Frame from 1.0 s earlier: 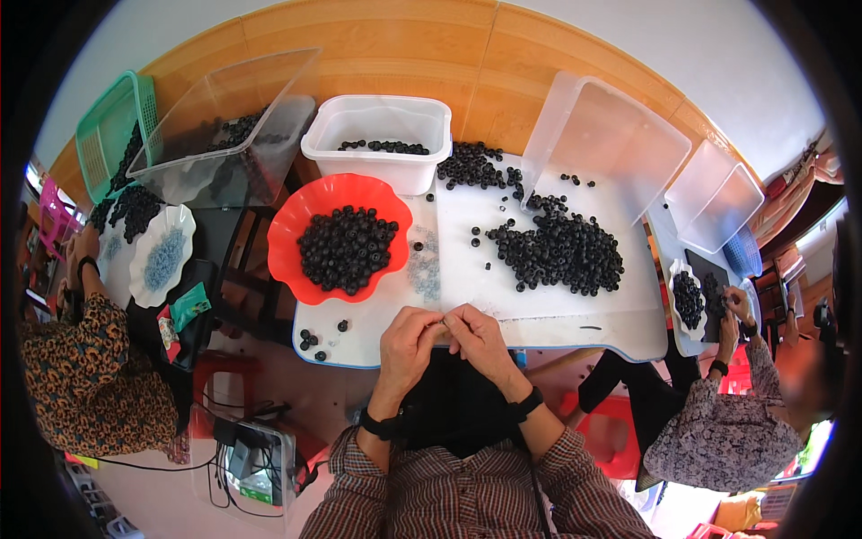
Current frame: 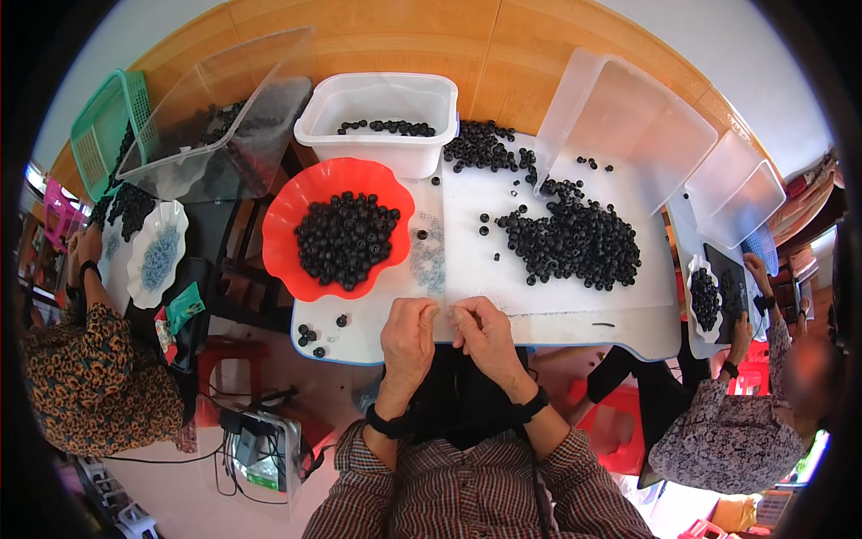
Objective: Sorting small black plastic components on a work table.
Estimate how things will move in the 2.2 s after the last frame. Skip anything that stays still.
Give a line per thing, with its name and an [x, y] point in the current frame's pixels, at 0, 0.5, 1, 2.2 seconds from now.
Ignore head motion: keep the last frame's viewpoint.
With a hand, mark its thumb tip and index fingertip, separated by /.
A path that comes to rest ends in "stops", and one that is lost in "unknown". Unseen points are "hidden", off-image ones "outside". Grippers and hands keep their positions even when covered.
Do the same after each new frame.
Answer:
small black plastic component: [483, 230] [483, 230] [483, 230] [481, 253]
left hand: [432, 307]/[429, 304] [416, 307]/[420, 300] [434, 305]/[434, 299] [481, 257]/[482, 247]
right hand: [457, 313]/[454, 314] [454, 314]/[455, 314] [498, 309]/[502, 306] [500, 311]/[502, 306]

